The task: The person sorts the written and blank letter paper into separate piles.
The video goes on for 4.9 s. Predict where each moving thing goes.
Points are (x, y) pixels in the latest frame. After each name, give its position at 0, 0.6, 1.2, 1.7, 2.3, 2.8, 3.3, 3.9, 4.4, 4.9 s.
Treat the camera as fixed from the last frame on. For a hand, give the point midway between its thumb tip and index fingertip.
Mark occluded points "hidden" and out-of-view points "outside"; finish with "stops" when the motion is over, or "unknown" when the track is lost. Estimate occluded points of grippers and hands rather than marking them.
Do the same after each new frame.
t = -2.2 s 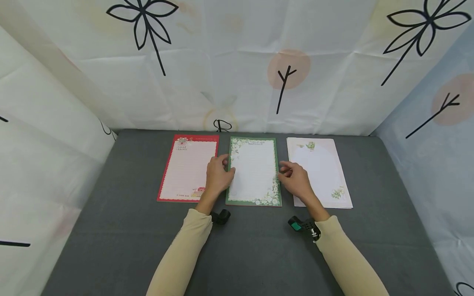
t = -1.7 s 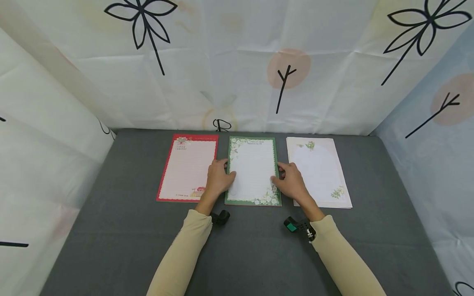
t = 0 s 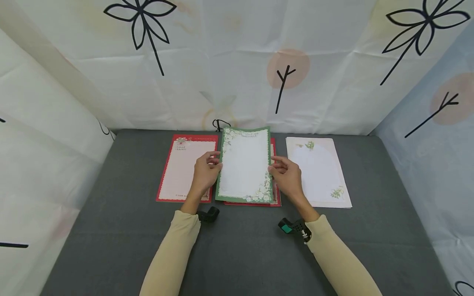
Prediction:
green-bordered letter paper: (245, 165) (220, 162) (202, 162) (192, 164) (189, 166) stops
left hand: (220, 158) (195, 156) (175, 157) (165, 159) (162, 161) (163, 164) (163, 164) (177, 159) (205, 162) (221, 165)
right hand: (269, 162) (244, 160) (224, 159) (215, 164) (211, 167) (210, 167) (211, 168) (218, 164) (236, 161) (258, 160)

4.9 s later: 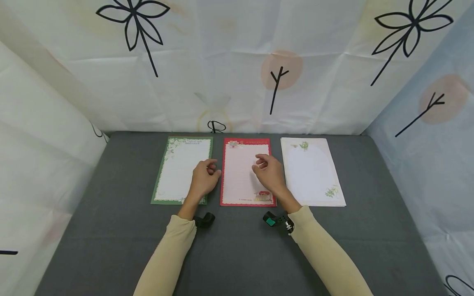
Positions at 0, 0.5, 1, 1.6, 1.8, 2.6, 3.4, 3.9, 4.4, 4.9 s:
red-bordered blank letter paper: (247, 172) (247, 172) (248, 171) (249, 170) (252, 167) (280, 163) (305, 166) (312, 167) stops
left hand: (217, 166) (222, 170) (225, 170) (224, 167) (226, 165) (252, 159) (278, 163) (284, 167) (285, 169) (285, 170)
right hand: (253, 161) (270, 166) (270, 169) (270, 164) (274, 162) (305, 159) (332, 162) (339, 163) (338, 165) (337, 168)

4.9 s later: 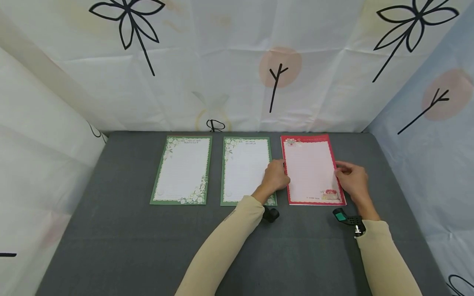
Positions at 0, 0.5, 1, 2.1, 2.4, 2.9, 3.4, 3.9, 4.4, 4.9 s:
left hand: (285, 169) (286, 171) (286, 171) (275, 161) (260, 159) (236, 160) (224, 165) (225, 169) (224, 166) (222, 163)
right hand: (338, 167) (337, 168) (337, 168) (328, 163) (313, 163) (288, 164) (272, 167) (268, 169) (269, 167) (270, 163)

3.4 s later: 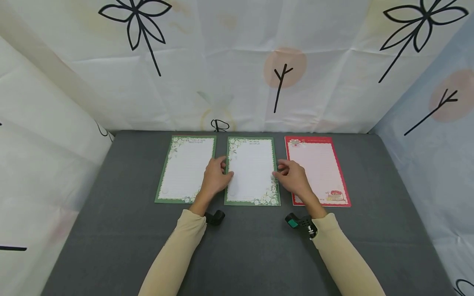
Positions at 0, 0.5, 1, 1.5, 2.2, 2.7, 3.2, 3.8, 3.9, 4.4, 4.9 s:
green-bordered letter paper: (252, 171) (252, 171) (251, 170) (251, 168) (232, 159) (213, 161) (200, 164) (192, 167) (191, 167) stops
left hand: (228, 165) (229, 169) (228, 166) (226, 163) (204, 157) (186, 159) (174, 161) (167, 163) (165, 163) stops
right hand: (276, 168) (272, 170) (273, 167) (274, 163) (256, 155) (235, 157) (222, 159) (213, 163) (213, 163) (209, 166) (210, 173)

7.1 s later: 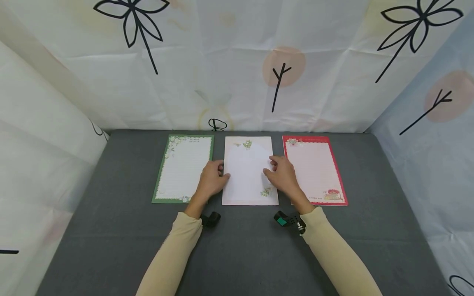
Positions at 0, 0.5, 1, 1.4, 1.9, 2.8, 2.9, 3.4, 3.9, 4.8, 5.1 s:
white floral letter paper: (249, 170) (249, 170) (249, 169) (250, 167) (264, 164) (294, 164) (297, 165) (311, 167) (315, 168) stops
left hand: (225, 168) (226, 169) (226, 166) (228, 163) (239, 161) (267, 162) (270, 162) (283, 163) (287, 166) stops
right hand: (266, 164) (270, 168) (270, 166) (272, 161) (289, 158) (321, 159) (324, 159) (340, 163) (344, 163) (343, 166) (343, 168)

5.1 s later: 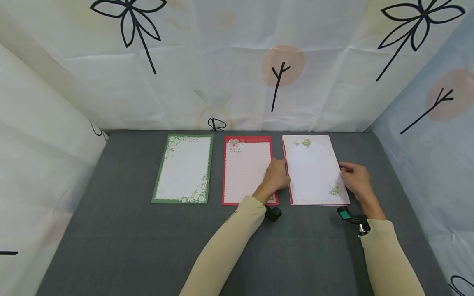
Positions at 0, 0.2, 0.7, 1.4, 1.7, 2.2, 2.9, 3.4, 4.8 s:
red-bordered written letter paper: (249, 170) (249, 170) (249, 170) (249, 170) (249, 170) (249, 170) (249, 170) (249, 170) (236, 163)
left hand: (287, 169) (286, 169) (287, 169) (285, 166) (279, 162) (256, 157) (224, 162) (225, 167) (209, 157)
right hand: (343, 168) (341, 168) (341, 169) (342, 166) (336, 163) (310, 162) (275, 168) (270, 168) (260, 157)

